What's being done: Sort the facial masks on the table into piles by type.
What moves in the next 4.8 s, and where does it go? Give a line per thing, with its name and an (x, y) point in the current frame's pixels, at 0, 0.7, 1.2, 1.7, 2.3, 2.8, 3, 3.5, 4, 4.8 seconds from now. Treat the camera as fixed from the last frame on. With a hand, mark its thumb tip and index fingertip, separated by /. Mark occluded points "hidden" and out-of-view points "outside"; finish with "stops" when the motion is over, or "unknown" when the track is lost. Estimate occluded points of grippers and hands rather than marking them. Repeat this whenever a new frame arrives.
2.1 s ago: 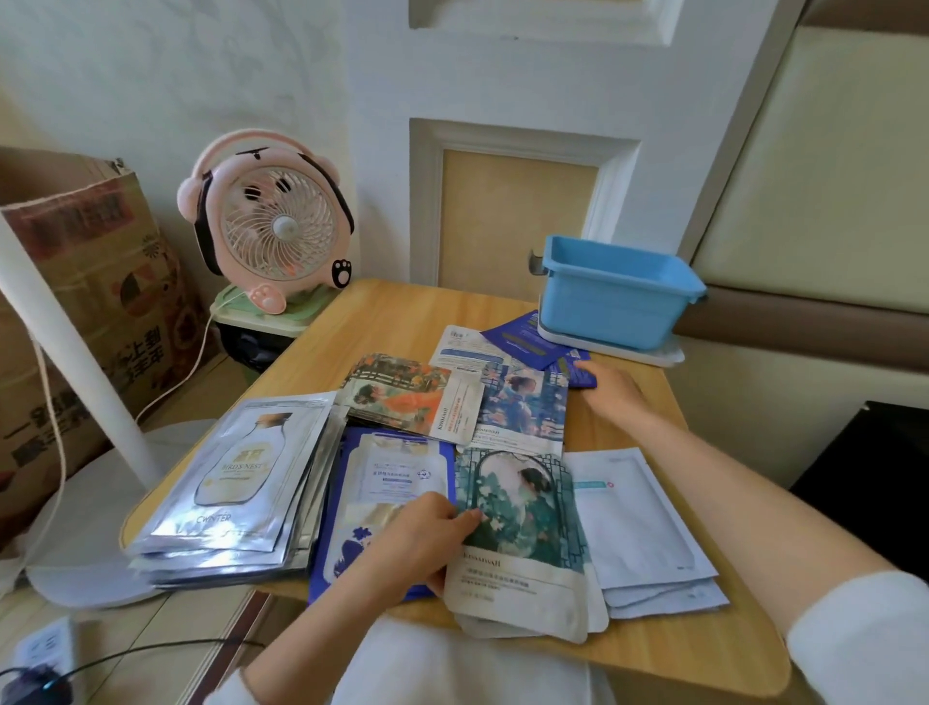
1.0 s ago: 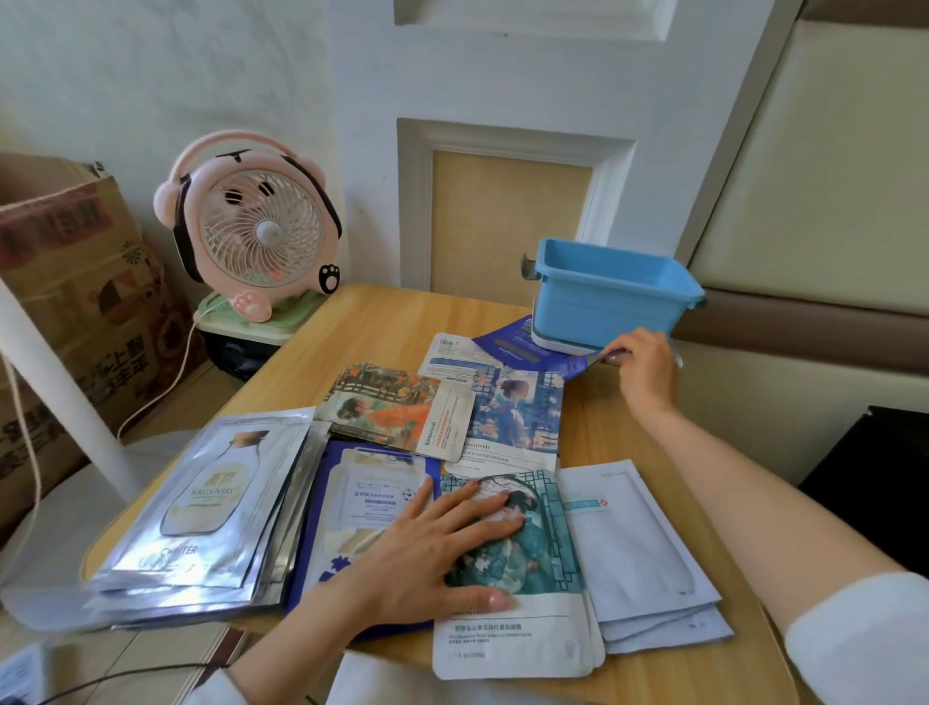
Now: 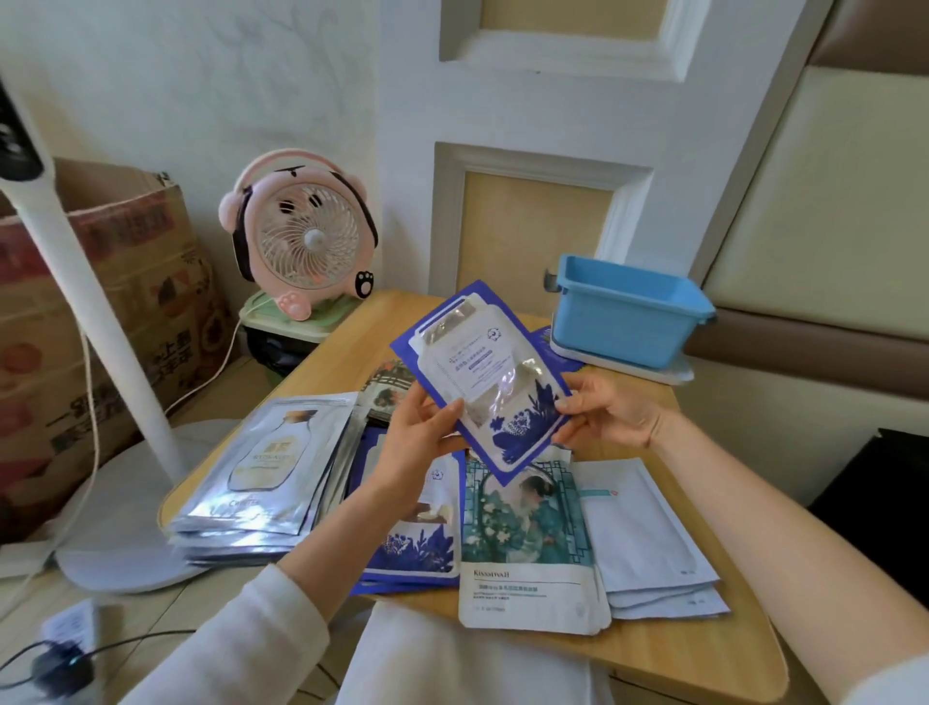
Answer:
blue-bordered mask packet: (486, 378) (487, 404) (420, 481) (410, 494) (409, 514) (409, 514) (409, 514) hidden hidden hidden
blue-bordered mask packet: (555, 349) (555, 349) (555, 349) (525, 347) (523, 319) (500, 373) (471, 419) (419, 495) stops
blue illustrated mask packet: (481, 361) (481, 361) (481, 361) (481, 361) (481, 361) (481, 361) (481, 361) (481, 361) (483, 363) (481, 279)
left hand: (461, 405)/(462, 375) (440, 381)/(448, 375) (375, 459)/(373, 408) (466, 531)/(475, 471) (466, 525)/(463, 463) (429, 383)/(433, 386) (438, 420)/(413, 385) (384, 487)/(385, 451) (463, 522)/(469, 465) (459, 513)/(471, 465)
right hand: (558, 415)/(532, 398) (548, 379)/(532, 390) (544, 384)/(535, 392) (540, 374)/(546, 353) (557, 311)/(555, 322) (542, 322)/(534, 323) (512, 361)/(508, 365) (464, 430)/(459, 426) (510, 368)/(519, 358) (515, 280)/(504, 290)

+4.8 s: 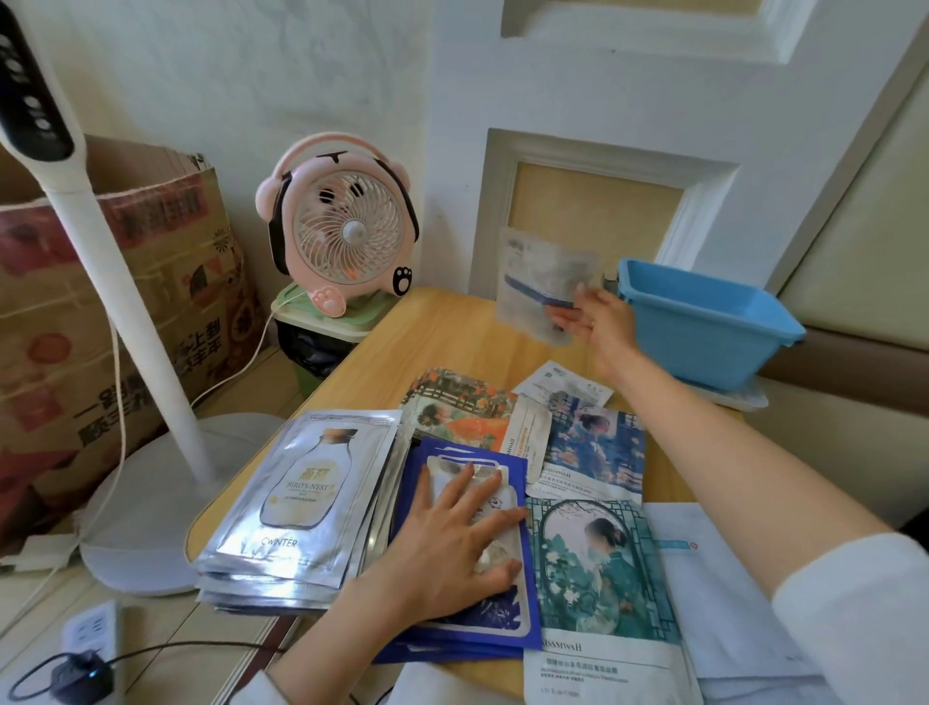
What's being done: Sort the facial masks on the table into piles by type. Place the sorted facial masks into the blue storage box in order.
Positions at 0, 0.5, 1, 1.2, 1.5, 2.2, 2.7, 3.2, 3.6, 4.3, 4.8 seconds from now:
blue illustrated mask packet: (546, 288) (579, 369) (602, 460) (601, 468) (628, 479) (654, 482) stops
white mask packet: (563, 387) (563, 387) (563, 387) (563, 387) (579, 395) (552, 351) (639, 453) (678, 484) (738, 593) (730, 598) (730, 598)
left hand: (521, 564)/(528, 501) (534, 567)/(528, 495) (539, 576)/(528, 497) (561, 578)/(547, 475) (572, 573)/(599, 480) (567, 572)/(595, 493) (540, 415)/(534, 446) (619, 475)/(605, 465) (690, 602)/(681, 536) (695, 654)/(712, 571) (685, 644)/(709, 567)
right hand: (580, 289)/(567, 299) (607, 371)/(594, 345) (635, 451)/(631, 429) (623, 461)/(633, 452) (608, 392)/(613, 380) (592, 351)/(575, 340) (658, 422)/(662, 461) (681, 449)/(672, 428) (717, 539)/(719, 491) (670, 462)/(690, 393) (665, 455)/(675, 371)

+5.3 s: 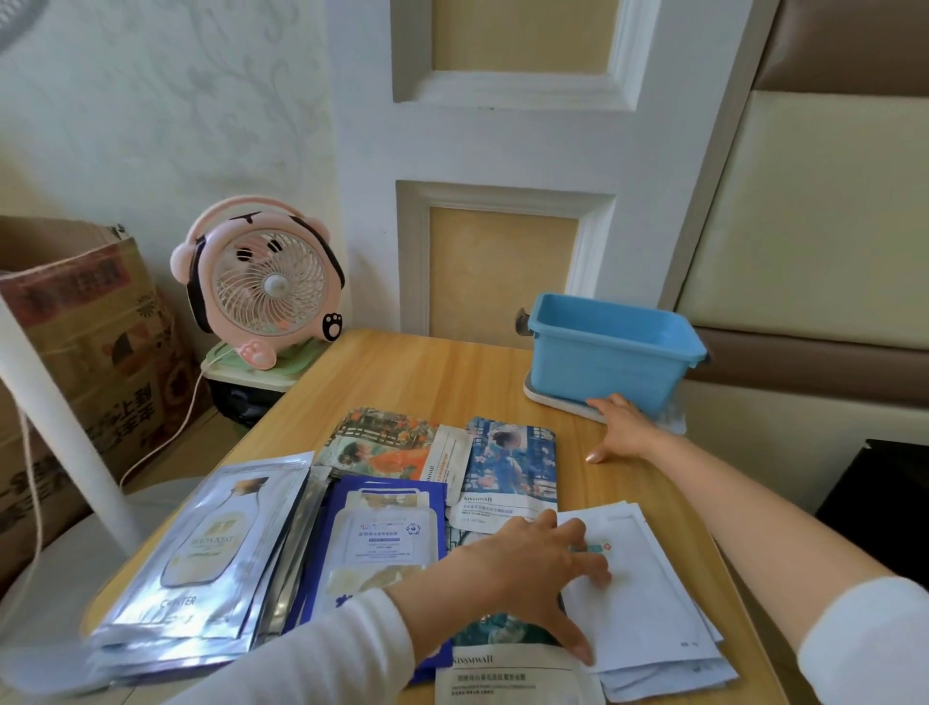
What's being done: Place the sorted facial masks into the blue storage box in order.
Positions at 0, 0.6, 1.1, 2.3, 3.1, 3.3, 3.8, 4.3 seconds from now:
stack of blue-bordered mask packets: (364, 685) (364, 685) (364, 685) (364, 685) (364, 685) (364, 685) (371, 583) (371, 566)
blue storage box: (610, 355) (676, 398) (639, 410) (639, 393) (635, 417) stops
white box lid: (598, 414) (653, 473) (610, 500) (588, 501) stops
left hand: (589, 644)/(612, 564) (593, 648)/(614, 564) (594, 650)/(616, 564) (593, 646)/(614, 568) (501, 594)/(500, 535) (455, 581)/(466, 534) outside/(398, 562) (349, 661)/(366, 596)
right hand: (584, 458)/(590, 398) (698, 481)/(683, 483) (674, 499)/(666, 505) (571, 467)/(569, 424) (576, 482)/(581, 479) (557, 492)/(573, 512) (413, 491)/(421, 481) (419, 503)/(425, 504)

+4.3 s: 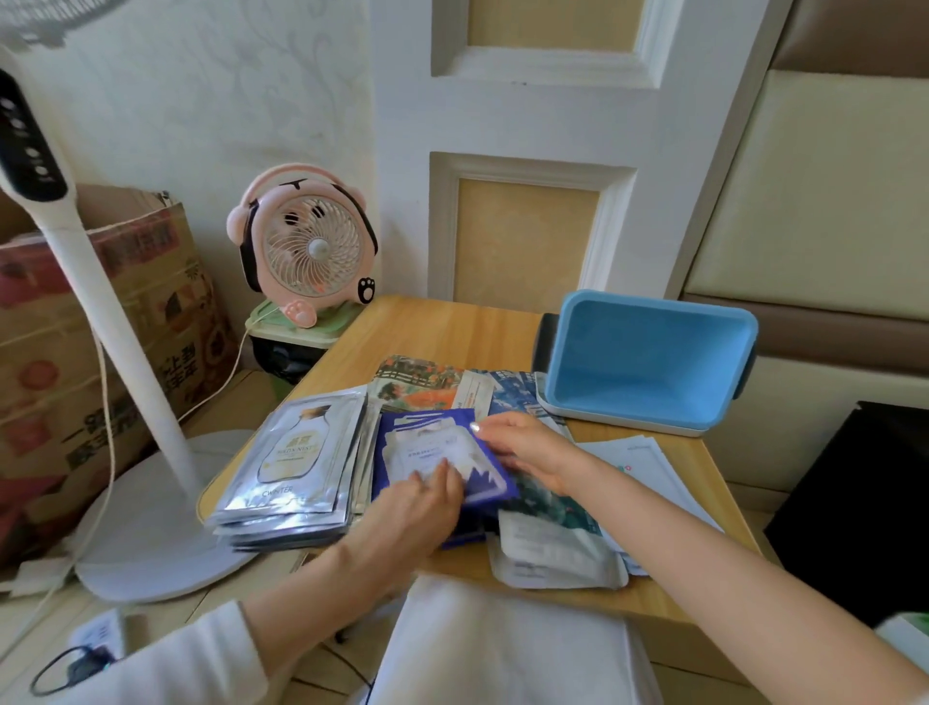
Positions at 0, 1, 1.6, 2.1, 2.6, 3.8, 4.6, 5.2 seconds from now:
stack of blue-bordered mask packets: (438, 465) (437, 473) (436, 457) (566, 376) (666, 423) (681, 379) (632, 385) (621, 383)
left hand: (419, 543)/(428, 497) (448, 528)/(452, 466) (448, 497)/(463, 454) (605, 455)/(594, 385) (589, 412)/(549, 369) (598, 365)/(593, 357) (599, 407)/(576, 387) (577, 402)/(568, 384)
right hand: (469, 427)/(471, 431) (459, 398)/(454, 417) (457, 410)/(456, 433) (579, 389)/(571, 376) (693, 427)/(695, 415) (736, 384)/(744, 371) (696, 411)/(681, 413) (657, 417)/(667, 412)

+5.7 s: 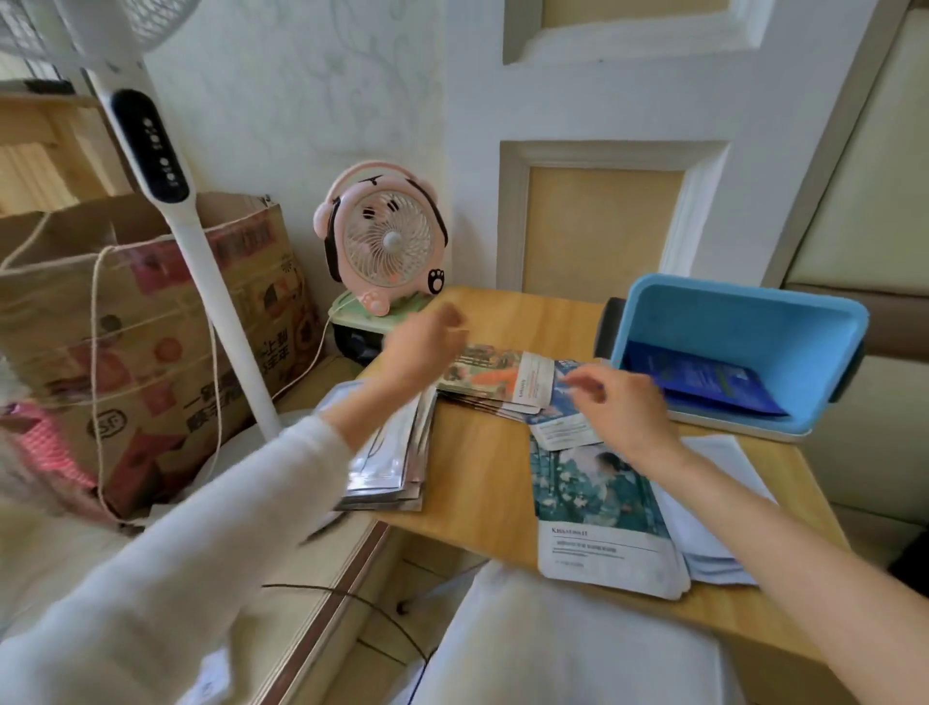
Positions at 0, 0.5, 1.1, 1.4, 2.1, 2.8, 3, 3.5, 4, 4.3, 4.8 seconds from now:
stack of silver mask packets: (380, 448) (351, 441) (484, 383) (646, 380) (667, 432) (713, 417) (698, 435) (708, 422) (749, 352) (723, 350) (707, 355)
left hand: (464, 335)/(458, 321) (362, 427)/(316, 445) (472, 427)/(426, 367) (606, 397)/(539, 314) (626, 436)/(610, 395) (660, 447)/(639, 389) (649, 453)/(625, 408) (660, 429)/(632, 393) (689, 359)/(680, 326) (683, 374)/(668, 335) (668, 390)/(655, 341)
right hand: (573, 392)/(562, 385) (361, 413)/(392, 419) (505, 404)/(507, 365) (677, 393)/(648, 336) (706, 461)/(716, 420) (735, 468)/(752, 423) (762, 478)/(768, 425) (755, 460)/(773, 400) (795, 393)/(827, 366) (769, 386)/(769, 361) (757, 399)/(764, 355)

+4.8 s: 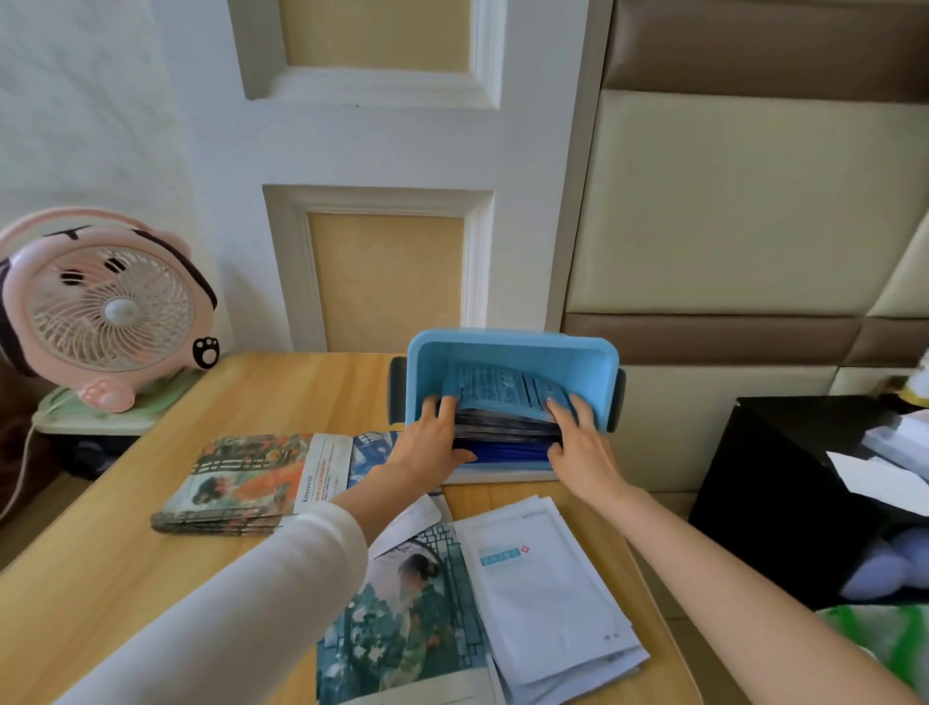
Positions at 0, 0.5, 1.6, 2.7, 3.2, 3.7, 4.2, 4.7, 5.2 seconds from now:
green illustrated mask packets: (404, 632) (413, 656) (418, 660) (385, 654) (371, 537) (386, 534) (522, 386) (511, 384) (506, 383)
stack of white mask packets: hidden (547, 597) (546, 569) (565, 562) stops
left hand: (474, 450)/(455, 398) (450, 642)/(455, 542) (437, 630)/(412, 518) (386, 569)/(376, 546) (325, 528)/(310, 482) (344, 548)/(341, 516) (447, 393)/(443, 378) (477, 396)/(459, 369) (422, 506)/(392, 471)
right hand: (554, 441)/(553, 394) (521, 515)/(532, 488) (510, 515)/(496, 493) (414, 661)/(408, 626) (437, 494)/(461, 432) (447, 543)/(453, 503) (586, 412)/(588, 400) (568, 416)/(548, 379) (469, 476)/(440, 469)

